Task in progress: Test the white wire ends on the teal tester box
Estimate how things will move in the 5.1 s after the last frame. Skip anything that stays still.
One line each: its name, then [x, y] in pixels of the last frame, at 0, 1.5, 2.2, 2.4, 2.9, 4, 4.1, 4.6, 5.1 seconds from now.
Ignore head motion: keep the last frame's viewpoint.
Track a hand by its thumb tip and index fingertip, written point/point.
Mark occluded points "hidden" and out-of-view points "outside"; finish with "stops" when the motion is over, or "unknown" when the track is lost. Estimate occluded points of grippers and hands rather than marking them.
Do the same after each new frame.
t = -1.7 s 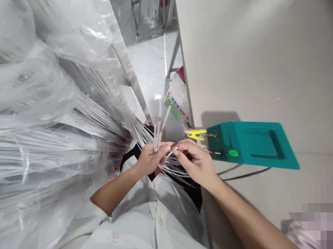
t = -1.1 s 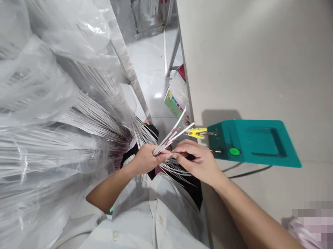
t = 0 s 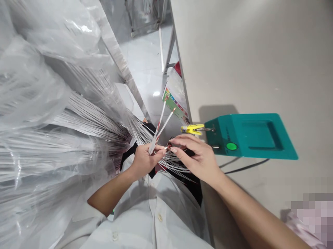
bunch of white wires: [153, 144] [152, 145] [153, 146] [156, 148] [153, 146] [154, 147] [151, 145] [160, 134] [166, 131]
left hand: [166, 151]/[167, 152] [170, 154]/[167, 156] [170, 151]/[171, 152] [168, 152]/[169, 154] [167, 151]/[167, 151] [169, 152]/[168, 152] [167, 149]/[167, 150] [175, 141]/[176, 131] [183, 135]/[181, 124]
right hand: [174, 147]/[171, 144] [172, 152]/[170, 152] [173, 148]/[170, 148] [174, 151]/[170, 150] [173, 149]/[169, 146] [175, 147]/[175, 154] [179, 146]/[177, 151] [204, 130]/[196, 126] [210, 129]/[202, 133]

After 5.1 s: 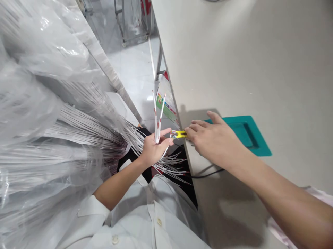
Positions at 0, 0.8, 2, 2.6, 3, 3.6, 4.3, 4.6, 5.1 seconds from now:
bunch of white wires: [157, 136] [157, 137] [147, 148] [143, 144] [152, 149] [149, 149] [143, 148] [150, 150] [147, 151]
left hand: [172, 140]/[171, 129] [170, 140]/[169, 130] [162, 152]/[162, 154] [156, 146]/[156, 146] [163, 155]/[165, 150] [158, 154]/[164, 153] [158, 150]/[160, 148] [160, 154]/[162, 154] [159, 153]/[161, 158]
right hand: [196, 133]/[190, 137] [181, 140]/[176, 122] [166, 152]/[164, 148] [173, 148]/[170, 138] [161, 158]/[156, 155] [161, 152]/[162, 155] [166, 149]/[162, 147] [163, 152]/[162, 152] [164, 149]/[162, 151]

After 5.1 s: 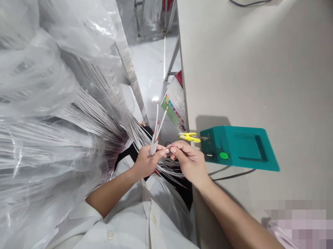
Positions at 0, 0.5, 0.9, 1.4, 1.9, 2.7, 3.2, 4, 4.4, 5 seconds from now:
bunch of white wires: [153, 147] [151, 147] [151, 148] [148, 148] [154, 150] [151, 145] [152, 148] [147, 145] [154, 150] [152, 152]
left hand: [166, 151]/[167, 156] [162, 150]/[165, 153] [163, 150]/[166, 152] [161, 149]/[163, 153] [162, 152]/[163, 158] [167, 151]/[167, 155] [168, 152]/[166, 156] [164, 147]/[162, 150] [170, 152]/[167, 154] [168, 154]/[164, 155]
right hand: [171, 148]/[169, 150] [169, 148]/[169, 151] [169, 148]/[167, 148] [169, 150]/[168, 154] [170, 153]/[166, 151] [173, 149]/[168, 151] [174, 149]/[167, 152] [180, 147]/[173, 146] [175, 151]/[169, 151] [174, 152]/[169, 154]

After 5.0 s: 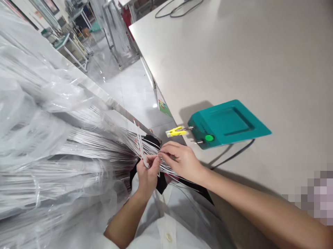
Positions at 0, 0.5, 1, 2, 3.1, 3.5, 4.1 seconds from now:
bunch of white wires: [145, 159] [140, 165] [141, 166] [147, 157] [154, 140] [159, 140] [147, 144]
yellow clip: [177, 131] [177, 131] [177, 131] [177, 131] [176, 133] [176, 134] [168, 135]
left hand: [159, 156]/[159, 158] [155, 161]/[158, 166] [156, 162]/[154, 162] [158, 154]/[156, 149] [165, 138]/[164, 130] [166, 140]/[166, 131] [156, 142]/[156, 136]
right hand: [162, 152]/[160, 156] [158, 159]/[155, 157] [160, 158]/[160, 162] [160, 152]/[162, 158] [180, 130]/[184, 130] [179, 134]/[176, 127] [168, 142]/[163, 133]

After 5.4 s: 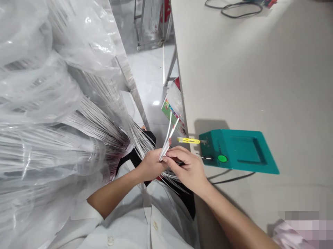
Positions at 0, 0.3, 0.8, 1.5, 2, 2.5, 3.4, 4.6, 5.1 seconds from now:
bunch of white wires: [164, 151] [159, 149] [160, 149] [158, 150] [151, 146] [154, 150] [152, 150] [149, 148] [150, 152]
left hand: [174, 160]/[176, 160] [170, 160]/[175, 158] [168, 153]/[170, 158] [165, 159]/[162, 166] [164, 154]/[164, 157] [169, 161]/[166, 165] [170, 157]/[170, 158] [168, 152]/[164, 152] [167, 155]/[165, 155]
right hand: [165, 158]/[163, 158] [169, 155]/[170, 157] [172, 153]/[170, 153] [171, 160]/[168, 160] [178, 150]/[174, 149] [170, 160]/[169, 161] [172, 153]/[170, 155] [174, 151]/[172, 156] [174, 157]/[170, 156]

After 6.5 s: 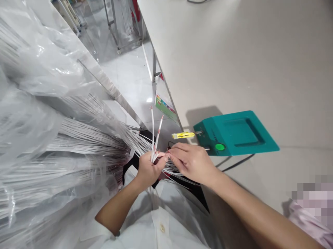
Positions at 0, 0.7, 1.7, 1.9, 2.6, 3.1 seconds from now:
bunch of white wires: [154, 155] [155, 139] [161, 140] [159, 141] [145, 155] [148, 157]
yellow clip: [184, 136] [181, 136] [183, 136] [182, 137] [174, 141] [174, 141]
left hand: [167, 158]/[168, 159] [168, 141]/[168, 133] [173, 143]/[171, 133] [171, 143]/[170, 134] [160, 157]/[164, 160] [161, 159]/[163, 157]
right hand: [170, 154]/[169, 157] [190, 135]/[186, 131] [187, 139]/[181, 129] [185, 140]/[182, 129] [163, 156]/[159, 153] [174, 150]/[170, 145]

